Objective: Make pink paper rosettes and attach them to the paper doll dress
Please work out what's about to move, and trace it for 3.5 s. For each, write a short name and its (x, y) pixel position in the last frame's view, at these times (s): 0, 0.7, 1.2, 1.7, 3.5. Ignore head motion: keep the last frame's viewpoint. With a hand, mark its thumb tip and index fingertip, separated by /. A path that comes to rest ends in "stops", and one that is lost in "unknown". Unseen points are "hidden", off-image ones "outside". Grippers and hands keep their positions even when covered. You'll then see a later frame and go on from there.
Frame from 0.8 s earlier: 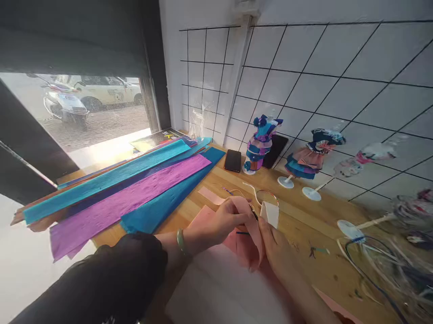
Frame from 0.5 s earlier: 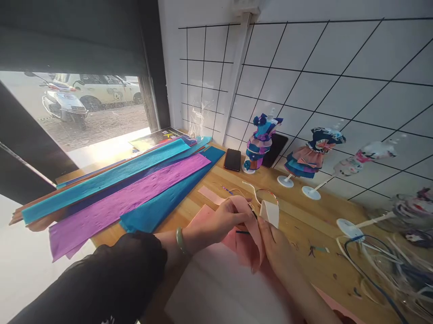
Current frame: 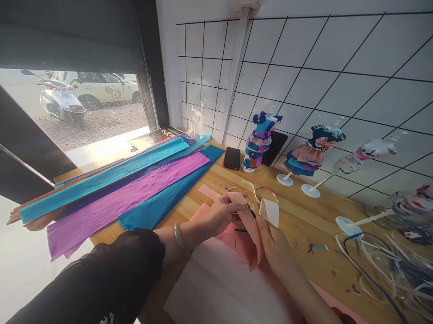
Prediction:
black thread snips: (253, 212) (254, 212) (254, 212) (253, 212) (283, 230)
pink paper strip: (251, 225) (252, 227) (252, 228) (252, 228) (240, 225)
tapered pink paper offcut: (210, 193) (216, 192) (216, 192) (216, 191) (223, 185)
left hand: (247, 206)/(249, 197) (252, 217)/(253, 214) (252, 213)/(254, 202) (250, 208)/(249, 205) (244, 200)/(247, 190)
right hand: (258, 215)/(245, 213) (259, 215)/(247, 214) (259, 216)/(247, 222) (257, 215)/(245, 214) (284, 221)/(278, 245)

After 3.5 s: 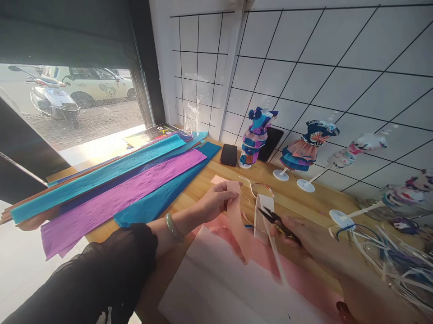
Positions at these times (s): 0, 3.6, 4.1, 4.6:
white paper strip: (263, 216) (253, 223) stops
left hand: (239, 195)/(243, 186) (246, 203)/(244, 207) (249, 211)/(251, 195) (250, 211)/(252, 192)

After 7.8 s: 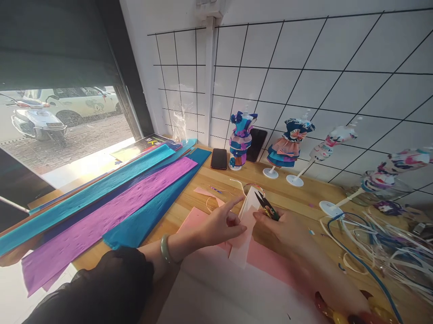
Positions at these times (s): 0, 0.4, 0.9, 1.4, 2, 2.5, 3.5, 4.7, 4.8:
black thread snips: (267, 206) (262, 209) (271, 204) (266, 208) (262, 211) stops
pink paper strip: (242, 229) (241, 232) (241, 230) (243, 242) (244, 244) (244, 246) (243, 249) (243, 245) (243, 245)
white paper strip: (245, 226) (246, 227) (251, 229) (246, 233) stops
left hand: (245, 230)/(244, 198) (245, 236)/(244, 209) (244, 210)/(240, 224) (245, 228)/(235, 234) (245, 220)/(235, 233) (252, 240)/(237, 239) (252, 245)/(236, 240) (249, 239)/(238, 242) (249, 238)/(237, 242)
right hand: (254, 213)/(261, 223) (254, 217)/(254, 222) (255, 211)/(260, 219) (251, 217)/(258, 227) (251, 220)/(258, 231) (253, 223)/(262, 233) (253, 226)/(261, 235) (252, 224)/(255, 231) (252, 223)/(255, 231)

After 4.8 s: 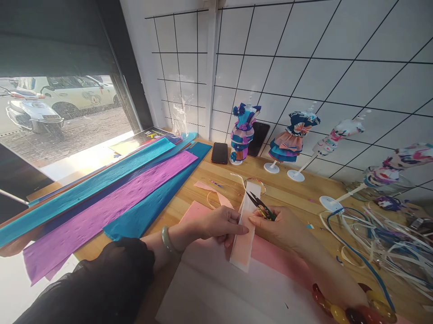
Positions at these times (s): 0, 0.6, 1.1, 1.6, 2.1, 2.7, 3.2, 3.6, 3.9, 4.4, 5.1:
black thread snips: (261, 206) (274, 197) (279, 224) (268, 222) (267, 220) (268, 220) (266, 220) (264, 220) (263, 220) (263, 220) (270, 202)
white paper strip: (246, 227) (246, 226) (244, 224) (246, 228) (246, 228) (246, 227) (246, 227) (245, 227) (245, 228) (246, 228) (243, 239)
left hand: (249, 232)/(237, 235) (249, 231)/(239, 234) (247, 229)/(245, 231) (250, 234)/(249, 232) (250, 233)/(249, 231) (250, 232)/(251, 230) (248, 232)/(251, 229) (249, 233)/(251, 230) (250, 234)/(251, 232) (250, 235)/(255, 228) (248, 229)/(247, 231)
right hand: (253, 217)/(256, 224) (258, 205)/(265, 211) (274, 212)/(279, 233) (265, 210)/(275, 230) (262, 210)/(272, 228) (264, 209)/(271, 230) (262, 206)/(271, 230) (261, 208)/(269, 231) (260, 208)/(268, 230) (259, 210)/(269, 230) (273, 199)/(271, 214)

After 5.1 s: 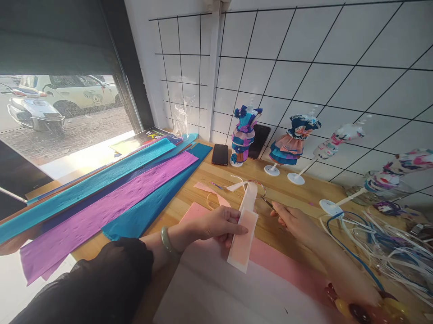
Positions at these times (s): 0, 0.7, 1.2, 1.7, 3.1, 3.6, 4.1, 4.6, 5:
pink paper strip: (243, 238) (240, 214) (240, 214) (239, 216) (237, 213) (235, 210) (233, 205) stops
white paper strip: (242, 241) (241, 217) (240, 217) (240, 219) (237, 215) (236, 212) (234, 207) stops
left hand: (248, 232)/(247, 233) (242, 207)/(237, 213) (239, 204)/(238, 211) (239, 204)/(234, 209) (244, 218)/(243, 220) (243, 215)/(241, 217) (240, 208)/(238, 212) (240, 209)/(241, 212) (241, 211)/(239, 215)
right hand: (273, 201)/(270, 217) (247, 213)/(249, 200) (240, 223)/(244, 205) (239, 226)/(233, 215) (237, 226)/(234, 226) (238, 224)/(238, 211) (242, 224)/(241, 203) (242, 224)/(238, 207) (246, 230)/(238, 222)

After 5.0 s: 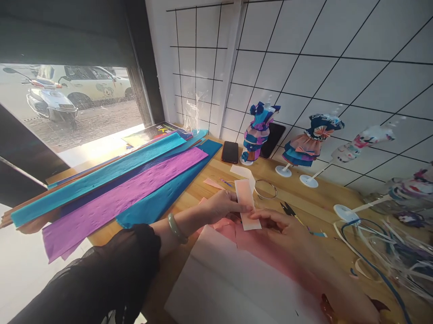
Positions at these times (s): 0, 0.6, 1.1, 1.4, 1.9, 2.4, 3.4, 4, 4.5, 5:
pink paper strip: (248, 204) (248, 205) (254, 222) (256, 227) stops
white paper strip: (248, 206) (248, 208) (254, 225) (255, 228) stops
left hand: (254, 209)/(251, 213) (257, 213)/(253, 215) (262, 235)/(254, 231) (262, 238)/(253, 236) (264, 237)/(255, 236) (263, 239)/(255, 237) (262, 239)/(250, 235) stops
right hand: (258, 228)/(250, 220) (258, 227)/(247, 226) (263, 211)/(255, 212) (259, 214)/(256, 223) (258, 212)/(258, 215) (259, 213)/(260, 204) (260, 211)/(260, 201) (263, 209)/(262, 201) (265, 207)/(263, 206) (266, 208)/(262, 208)

